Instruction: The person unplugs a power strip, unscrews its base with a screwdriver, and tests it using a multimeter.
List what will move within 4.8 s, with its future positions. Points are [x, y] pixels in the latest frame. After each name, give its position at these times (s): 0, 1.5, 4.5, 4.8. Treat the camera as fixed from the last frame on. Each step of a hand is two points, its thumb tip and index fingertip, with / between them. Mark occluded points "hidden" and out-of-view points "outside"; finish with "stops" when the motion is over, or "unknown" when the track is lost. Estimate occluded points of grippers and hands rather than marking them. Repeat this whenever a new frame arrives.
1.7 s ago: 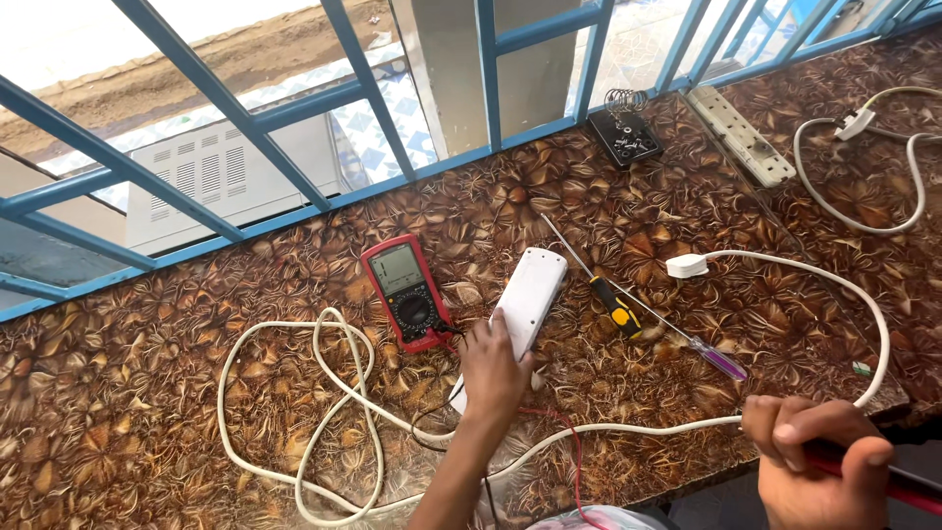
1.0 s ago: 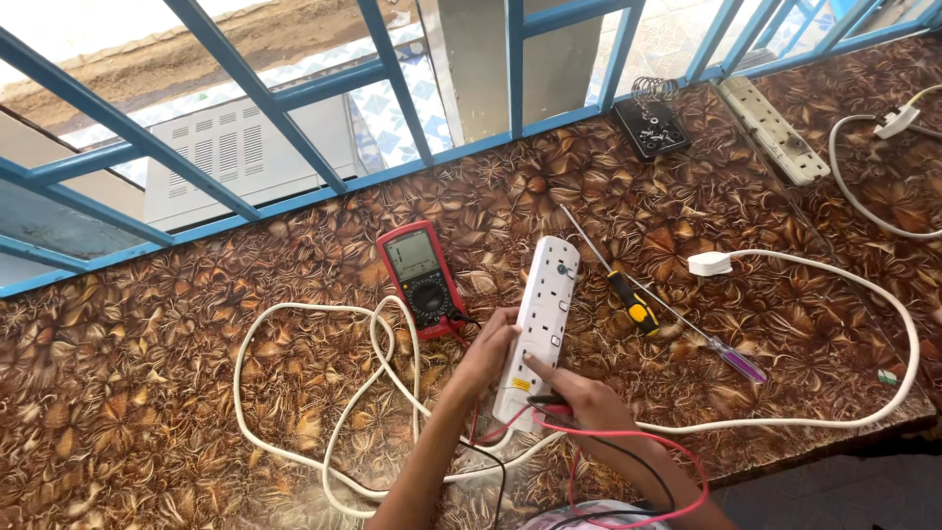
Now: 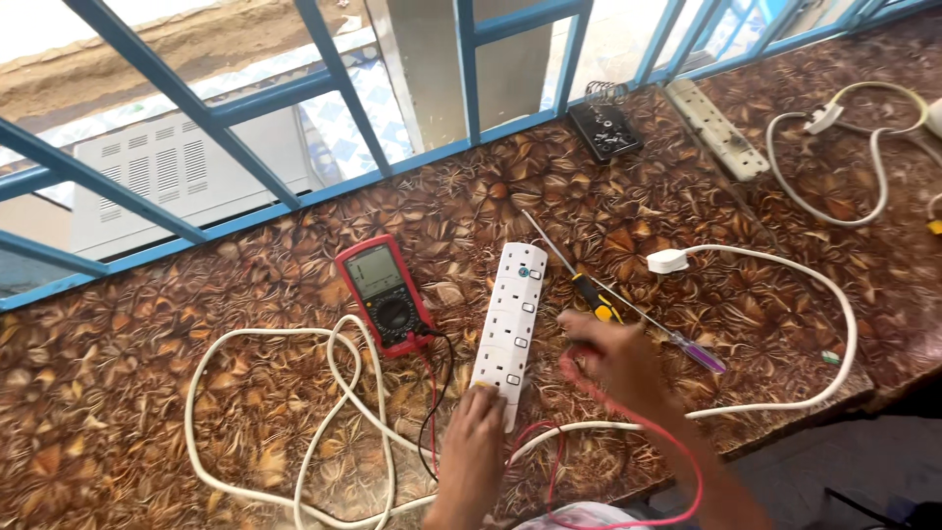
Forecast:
white four-socket power strip: [509, 333] [513, 305] stops
white three-pin plug with long cord: [667, 262] [499, 398] [494, 430] [497, 425]
red test probe: [578, 362] [526, 406] stops
black test probe: [583, 353] [521, 397] outside [446, 453]
left hand: [501, 423]/[504, 398] [477, 384]/[475, 348] outside [479, 429]/[471, 421]
right hand: [575, 346]/[563, 329] [531, 420]/[534, 421] [510, 438]/[498, 419] [510, 430]/[503, 414]

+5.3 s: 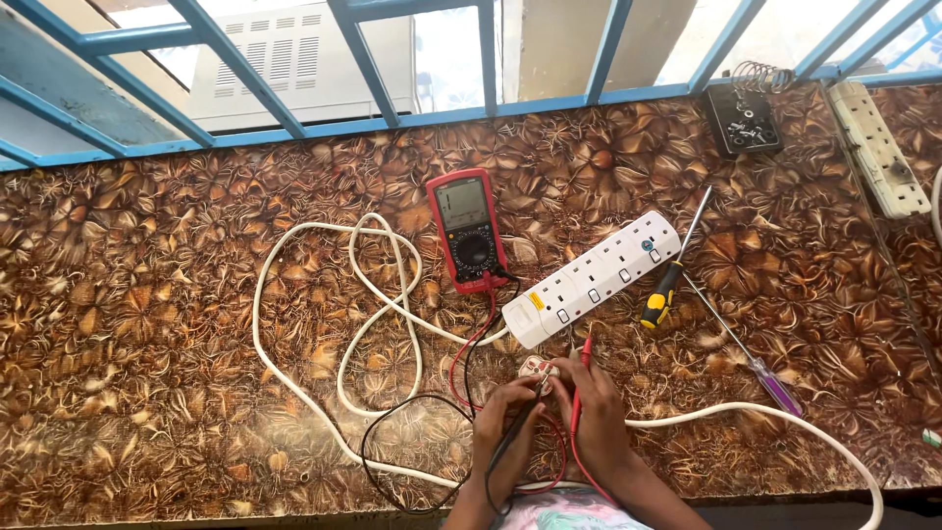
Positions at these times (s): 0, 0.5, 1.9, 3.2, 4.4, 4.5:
red test probe: [583, 368] [608, 383] [620, 389] [585, 419] [594, 401] [587, 362]
black test probe: [517, 424] [508, 427] [505, 429] [503, 431] [465, 437] [432, 401]
left hand: [542, 407]/[534, 398] [528, 400]/[521, 399] [531, 406]/[522, 404] [530, 411]/[520, 408] [499, 403]/[495, 399] [447, 354]/[459, 349]
right hand: [552, 382]/[554, 357] [600, 373]/[583, 337] [589, 365]/[577, 361] [553, 406]/[553, 400] [550, 381]/[547, 379] [543, 334]/[534, 320]

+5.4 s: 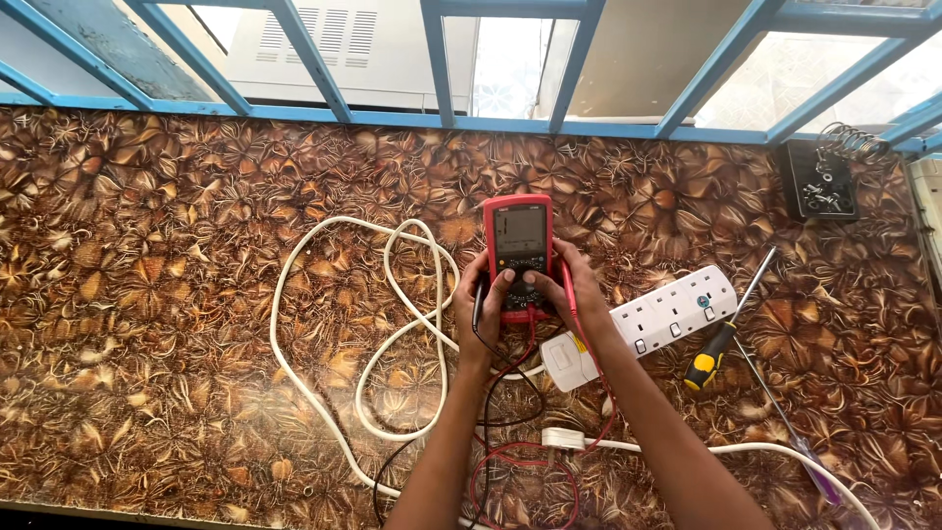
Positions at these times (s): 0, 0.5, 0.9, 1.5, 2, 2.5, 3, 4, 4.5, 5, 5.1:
white three-pin plug with long cord: [562, 439] [562, 439] [562, 439] [562, 439] [562, 439] [562, 439] [563, 451] [568, 429] [573, 434] [572, 424] [571, 421]
red test probe: [570, 296] [568, 302] [568, 300] [688, 401] outside outside [609, 472] [594, 445] [620, 455] [666, 363] [664, 354]
black test probe: [478, 305] [491, 307] [495, 307] [459, 341] outside outside [498, 493] [522, 478] stops
left hand: [510, 271]/[497, 246] [537, 317]/[490, 242] [538, 307]/[487, 247] [459, 332]/[472, 284] [546, 507]/[570, 479] [540, 511]/[563, 488] [526, 468]/[529, 451] [559, 465]/[549, 453] [556, 464]/[549, 453] stops
right hand: [526, 277]/[538, 239] [542, 317]/[545, 241] [544, 313]/[547, 242] [651, 355]/[636, 314] [614, 507]/[617, 495] [613, 511]/[615, 501] [579, 470]/[576, 442] [570, 430]/[575, 406] [599, 426]/[586, 395] [626, 356]/[619, 348] [628, 349]/[619, 349]

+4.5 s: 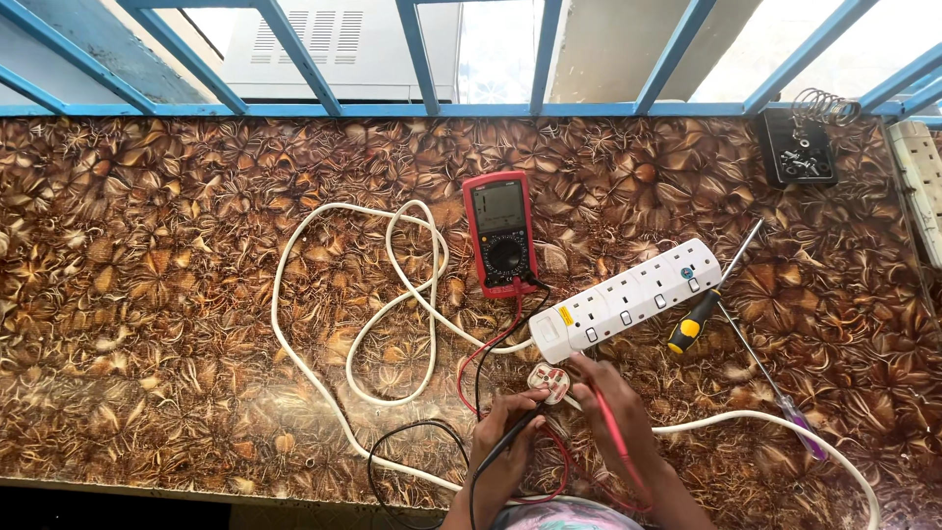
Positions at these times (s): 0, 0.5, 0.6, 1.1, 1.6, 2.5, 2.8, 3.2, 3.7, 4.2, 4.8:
red test probe: [606, 415] [645, 321] [642, 312] [638, 324] [633, 339] [636, 342] [645, 328] [638, 343] [638, 358] [644, 337] [633, 336]
black test probe: [508, 436] [509, 429] [508, 431] [511, 425] [506, 386] [540, 334] stops
left hand: [540, 419]/[534, 410] [539, 416]/[533, 407] [538, 415]/[532, 407] [538, 411]/[531, 404] [542, 363]/[536, 353] [568, 318]/[567, 309] stops
right hand: [585, 387]/[573, 361] [607, 317]/[601, 310] [608, 309]/[600, 311] [602, 314]/[597, 308] [600, 320]/[594, 313] [601, 324]/[595, 315] [608, 319]/[600, 313] [601, 325]/[596, 315] [600, 330]/[593, 319] [604, 322]/[596, 315] [600, 322]/[591, 314]

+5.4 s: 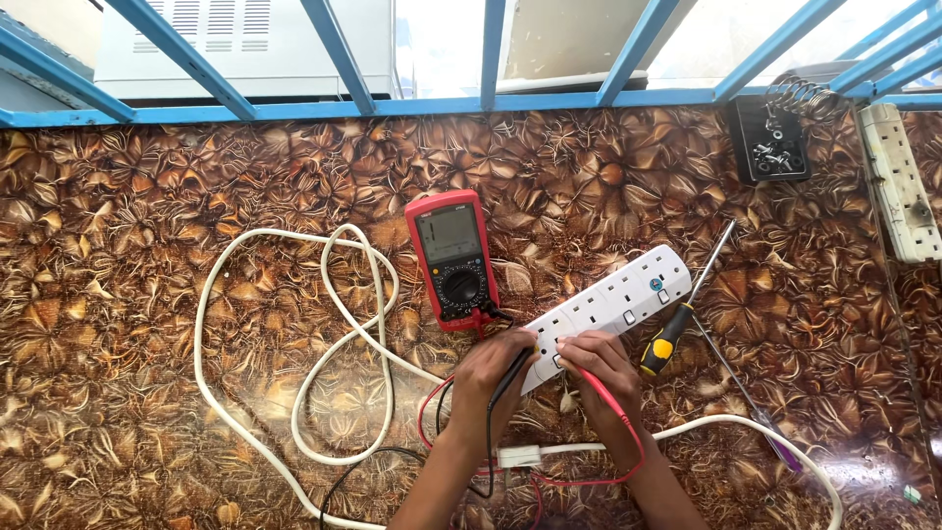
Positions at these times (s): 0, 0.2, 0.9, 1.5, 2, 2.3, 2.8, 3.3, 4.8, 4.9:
white three-pin plug with long cord: [520, 458] [520, 458] [520, 458] [512, 476] [521, 451] [523, 453] [528, 436] stops
red test probe: [603, 393] [603, 393] [655, 410] [548, 434] [557, 423] [558, 427] [581, 404] [578, 404] [590, 476] [592, 481]
black test probe: [509, 375] [526, 362] [535, 340] stops
left hand: [538, 353]/[535, 344] [541, 348]/[542, 339] [540, 338]/[541, 328] [544, 344]/[540, 317] [529, 501]/[528, 491] [535, 460]/[519, 435] [533, 448]/[517, 410] stops
right hand: [564, 360]/[556, 348] [563, 359]/[556, 348] [605, 394]/[593, 378] [527, 474]/[524, 452] [532, 436]/[531, 417] [537, 437]/[530, 412] [567, 408]/[559, 375] [568, 406]/[557, 371] [557, 465]/[547, 457] [556, 472]/[547, 466]

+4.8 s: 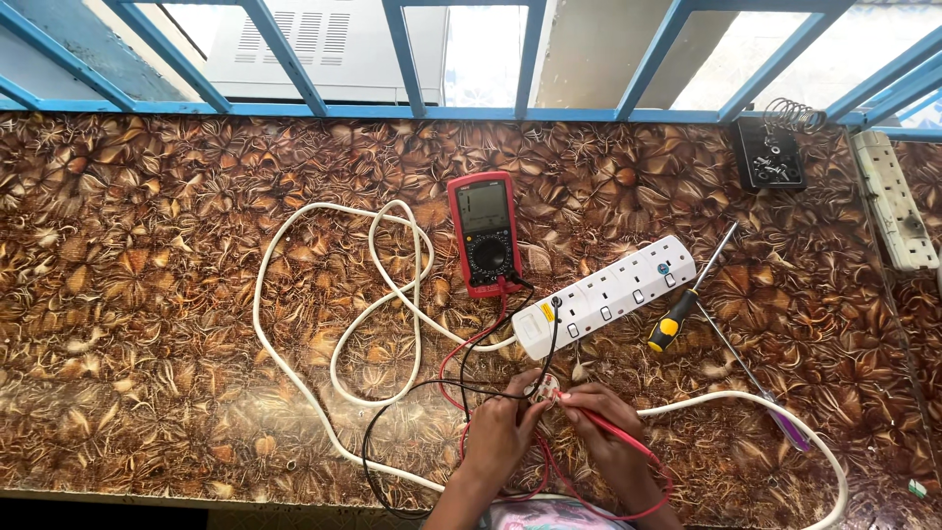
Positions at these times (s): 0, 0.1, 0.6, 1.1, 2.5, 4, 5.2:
red test probe: [599, 421] [600, 424] [602, 430] [605, 428] [606, 420] [608, 339] [623, 360]
left hand: [549, 406]/[539, 369] [549, 406]/[539, 369] [545, 406]/[537, 368] [547, 409]/[539, 368] [549, 408]/[540, 368] [572, 308]/[559, 283] [574, 304]/[572, 293]
right hand: [569, 411]/[560, 403] [568, 416]/[560, 410] [565, 420]/[553, 414] [571, 420]/[559, 415] [576, 406]/[564, 400] [595, 332]/[584, 312] [589, 321]/[585, 323]

